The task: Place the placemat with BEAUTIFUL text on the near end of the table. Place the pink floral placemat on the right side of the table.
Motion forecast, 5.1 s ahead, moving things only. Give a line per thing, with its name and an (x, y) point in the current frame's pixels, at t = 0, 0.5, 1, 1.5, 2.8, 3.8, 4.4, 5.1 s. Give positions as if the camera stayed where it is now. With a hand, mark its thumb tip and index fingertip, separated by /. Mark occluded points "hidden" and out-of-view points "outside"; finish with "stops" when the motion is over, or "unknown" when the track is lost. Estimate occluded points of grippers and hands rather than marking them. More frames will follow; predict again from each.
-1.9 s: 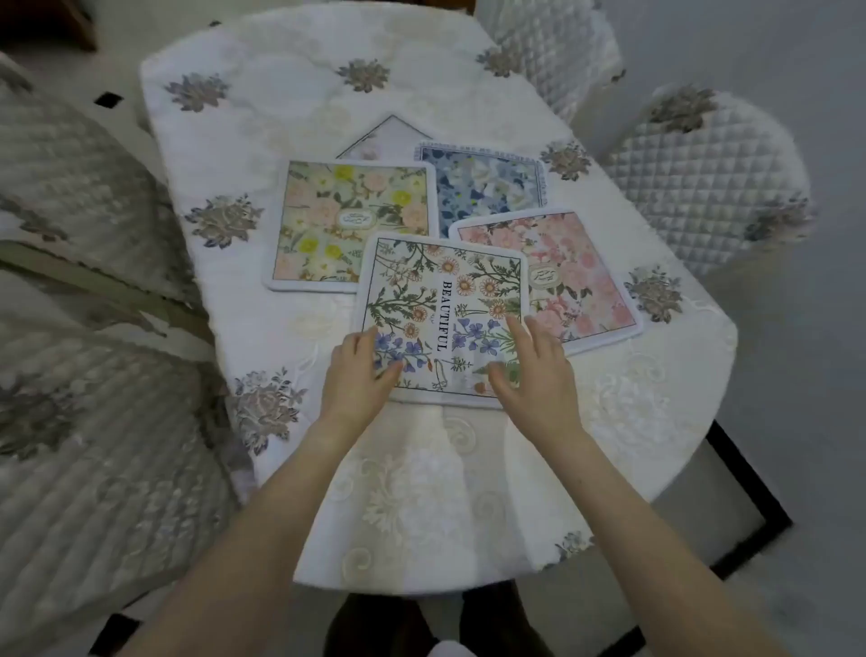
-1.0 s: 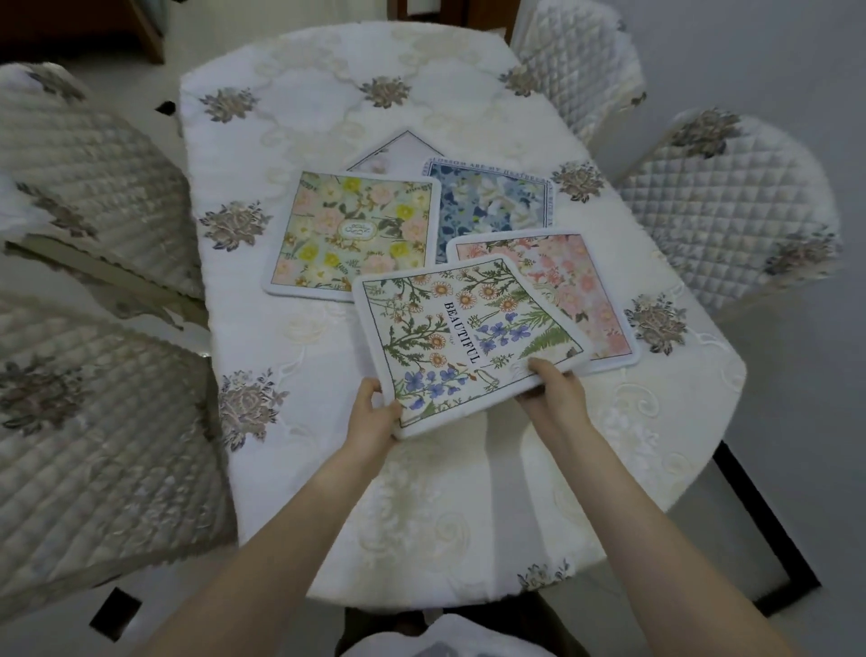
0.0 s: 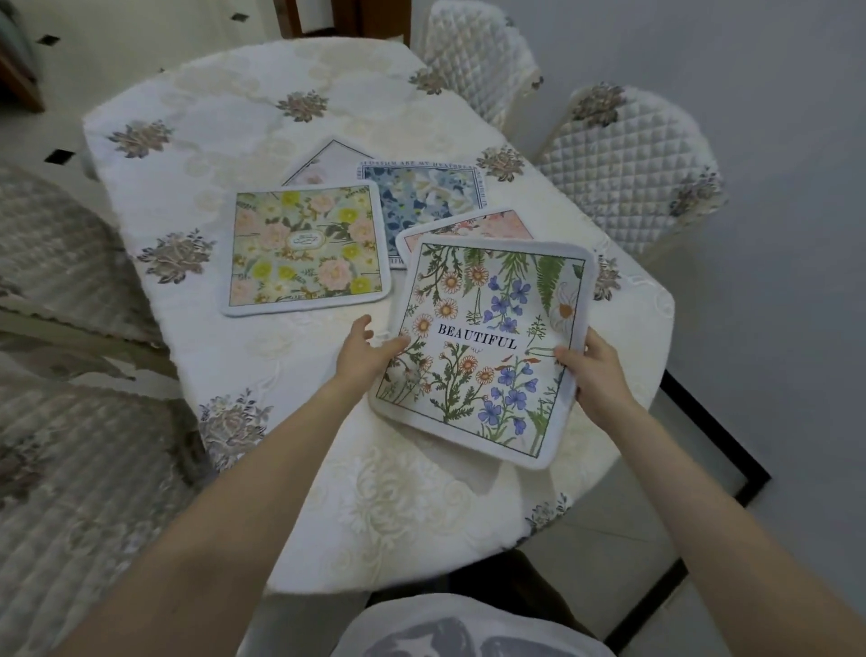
wildflower placemat with BEAUTIFUL text: (480, 344) (489, 372) (534, 409) (531, 407) stops
pink floral placemat: (470, 229) (470, 229) (470, 229) (470, 229) (470, 229) (495, 265) (520, 198) (566, 226)
left hand: (409, 333)/(369, 317) (416, 378)/(409, 367) (471, 434)/(466, 440) (469, 435)/(467, 447) (492, 373)/(476, 356) (443, 301)/(442, 297) (469, 229)/(467, 217) (522, 248)/(516, 238)
right hand: (556, 350)/(552, 324) (566, 355)/(561, 338) (590, 362)/(589, 349) (583, 359)/(577, 347) (553, 357)/(546, 333) (553, 267)/(555, 255) (590, 199)/(582, 185) (620, 210)/(608, 201)

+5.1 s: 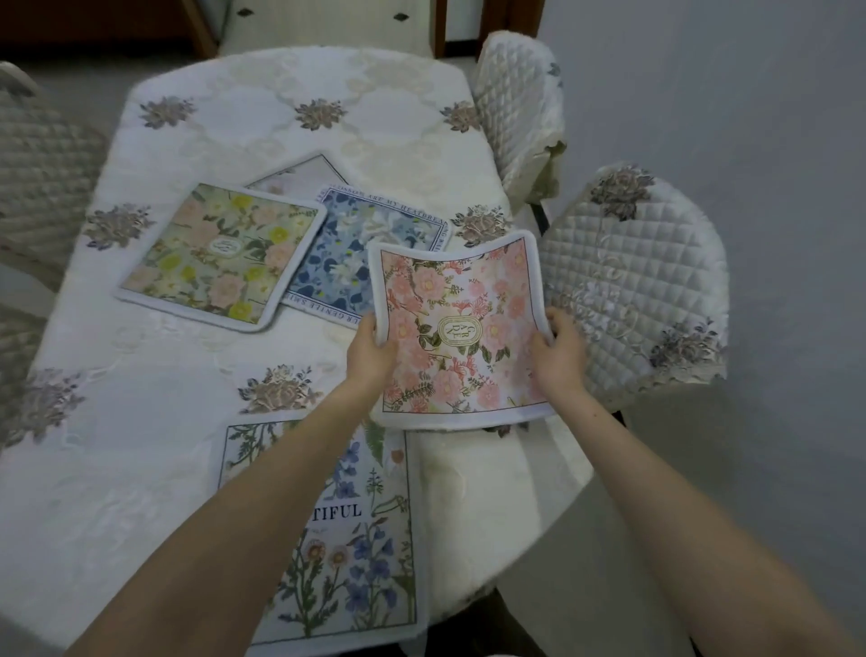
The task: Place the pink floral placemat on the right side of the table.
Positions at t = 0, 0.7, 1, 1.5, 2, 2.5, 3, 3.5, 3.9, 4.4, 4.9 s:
pink floral placemat: (459, 332) (470, 326) (461, 332) (456, 354) (457, 354) (444, 335) (453, 322) (477, 306) (467, 301) (461, 309) (462, 310)
left hand: (389, 339)/(390, 324) (401, 350)/(400, 342) (411, 383)/(405, 392) (392, 350)/(372, 336) (385, 339)/(388, 338) (377, 355)/(378, 355) (419, 376)/(415, 377) (489, 367)/(488, 375) (493, 354)/(491, 364) (490, 370)/(497, 379) (507, 349)/(463, 351)
right hand: (541, 337)/(533, 319) (548, 330)/(541, 317) (536, 294)/(519, 278) (504, 299)/(492, 276) (514, 376)/(540, 354) (509, 331)/(526, 336) (516, 264)/(505, 262) (499, 220)/(489, 223) (470, 224)/(465, 227) (466, 239)/(458, 242) (496, 312)/(460, 296)

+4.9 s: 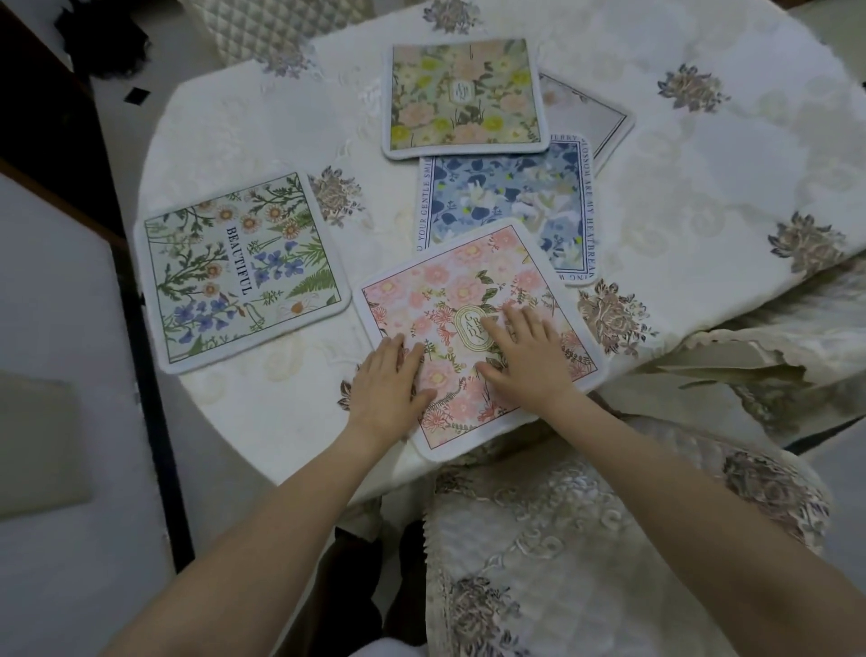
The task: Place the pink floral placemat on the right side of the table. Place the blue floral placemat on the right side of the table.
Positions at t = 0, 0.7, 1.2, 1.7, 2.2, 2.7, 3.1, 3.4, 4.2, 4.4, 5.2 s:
blue floral placemat: (507, 203) (507, 203) (507, 203) (507, 203) (507, 203) (507, 203) (507, 203) (507, 203) (522, 204) (521, 208) (589, 175)
left hand: (433, 386)/(417, 339) (464, 337)/(460, 333) (531, 396)/(517, 342) (587, 394)/(558, 339) (690, 343)/(637, 304) (801, 331)/(741, 302) (801, 275)/(740, 256) (733, 216)/(687, 208) (467, 192)/(433, 192) (453, 196)/(414, 209) (507, 164)/(503, 165)
right hand: (478, 363)/(486, 318) (537, 358)/(556, 329) (587, 378)/(591, 329) (636, 386)/(634, 337) (719, 316)/(703, 274) (824, 294)/(804, 266) (830, 242)/(813, 215) (774, 181)/(750, 160) (585, 197)/(602, 183) (582, 203)/(591, 200) (666, 145)/(669, 141)

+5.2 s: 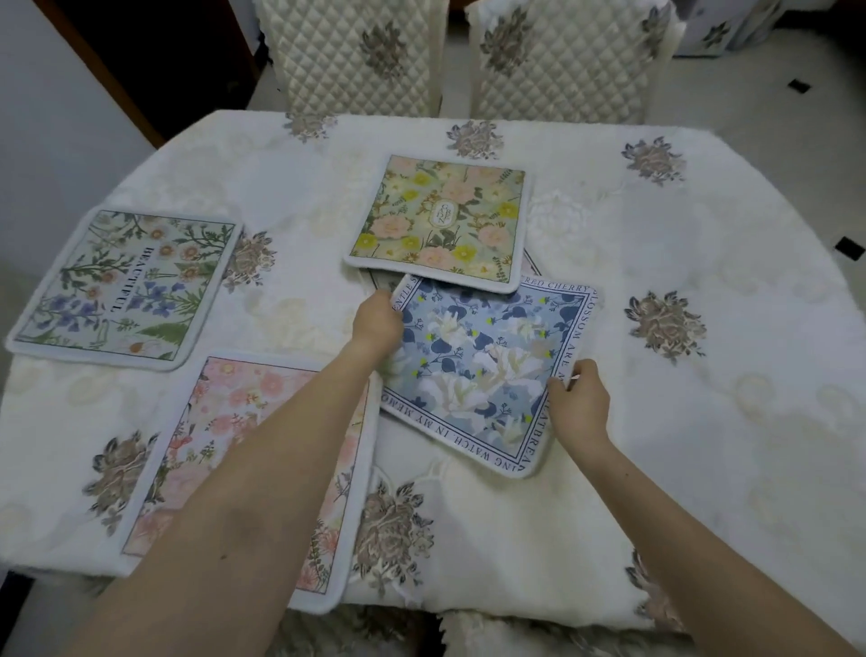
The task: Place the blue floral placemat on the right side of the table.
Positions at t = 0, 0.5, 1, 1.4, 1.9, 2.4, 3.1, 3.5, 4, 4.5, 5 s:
blue floral placemat: (476, 363) (560, 392) (603, 449) (616, 474) stops
left hand: (396, 312)/(394, 310) (473, 367)/(470, 361) (511, 456)/(505, 462) (524, 482)/(512, 495) (564, 496)/(548, 444) (572, 483)/(557, 443) (722, 645)/(697, 548) outside/(817, 547) outside outside outside
right hand: (559, 378)/(562, 377) (665, 411)/(666, 405) (718, 463)/(715, 455) (739, 489)/(734, 476) (681, 500)/(686, 452) (693, 490)/(692, 452) outside/(838, 592) outside outside outside outside

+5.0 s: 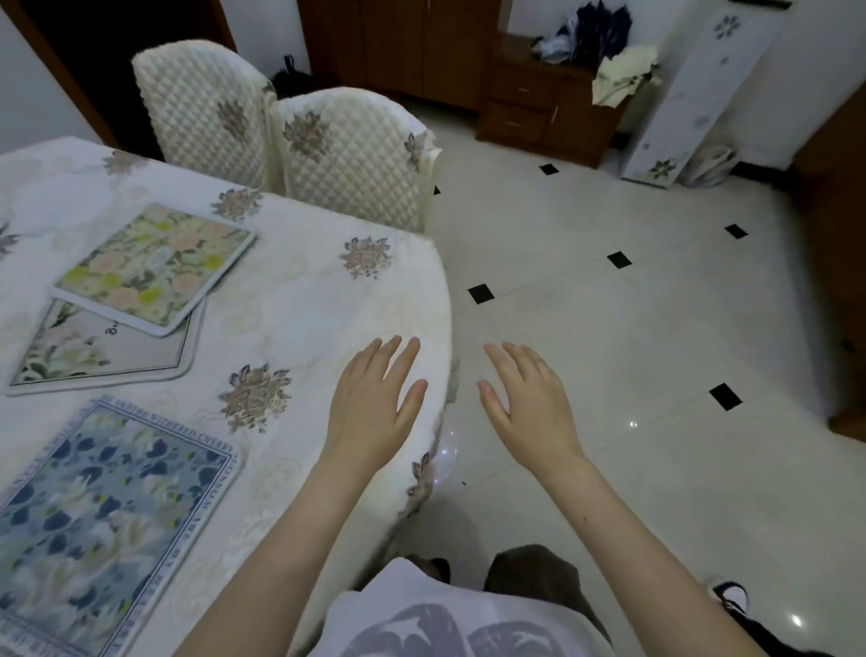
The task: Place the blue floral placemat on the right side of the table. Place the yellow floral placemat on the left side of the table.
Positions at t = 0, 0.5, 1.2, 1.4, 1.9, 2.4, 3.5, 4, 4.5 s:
yellow floral placemat: (157, 263) (157, 263) (157, 263) (157, 263) (157, 263) (157, 263) (159, 255) (194, 264) (199, 263)
left hand: (417, 380)/(409, 341) (486, 270)/(462, 254) (425, 212)/(398, 213) (390, 182)/(360, 191) (340, 181)/(311, 183) (265, 190)/(236, 194) (153, 306)/(149, 309) (261, 276)/(255, 285) (204, 267)/(186, 281)
right hand: (487, 383)/(493, 349) (533, 258)/(525, 236) (445, 191)/(428, 181) (410, 167)/(392, 160) (341, 161)/(317, 158) (278, 174)/(254, 175) (234, 252)/(212, 251) (261, 253)/(248, 257) (262, 244)/(251, 242)

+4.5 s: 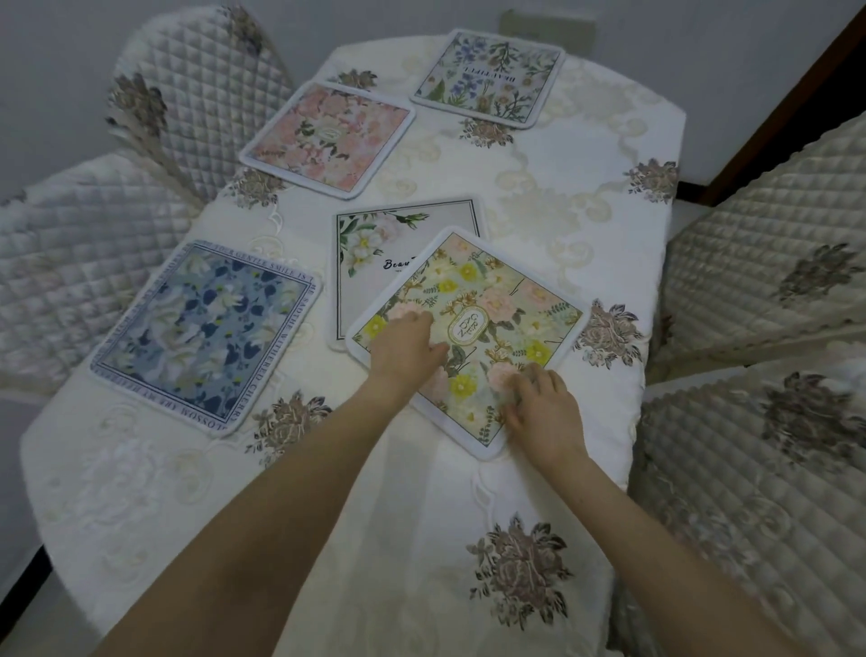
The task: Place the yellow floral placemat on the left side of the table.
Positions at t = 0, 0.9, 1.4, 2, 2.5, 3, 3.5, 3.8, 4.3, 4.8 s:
yellow floral placemat: (470, 326) (469, 331) (483, 360) (532, 409) (524, 408) (522, 408) (526, 412) stops
left hand: (446, 340)/(426, 325) (404, 298)/(391, 277) (405, 339)/(408, 321) (476, 472)/(465, 473) (495, 499)/(478, 501) (507, 497)/(464, 481) (531, 502)/(489, 445) (490, 482)/(457, 448) (370, 493)/(359, 442) (368, 493)/(362, 433)
right hand: (507, 400)/(517, 380) (535, 387)/(539, 352) (560, 383)/(546, 337) (596, 356)/(560, 317) (566, 352)/(527, 324) (520, 390)/(510, 349) (505, 448)/(487, 404) (510, 424)/(502, 384) (444, 480)/(464, 437) (447, 492)/(462, 449)

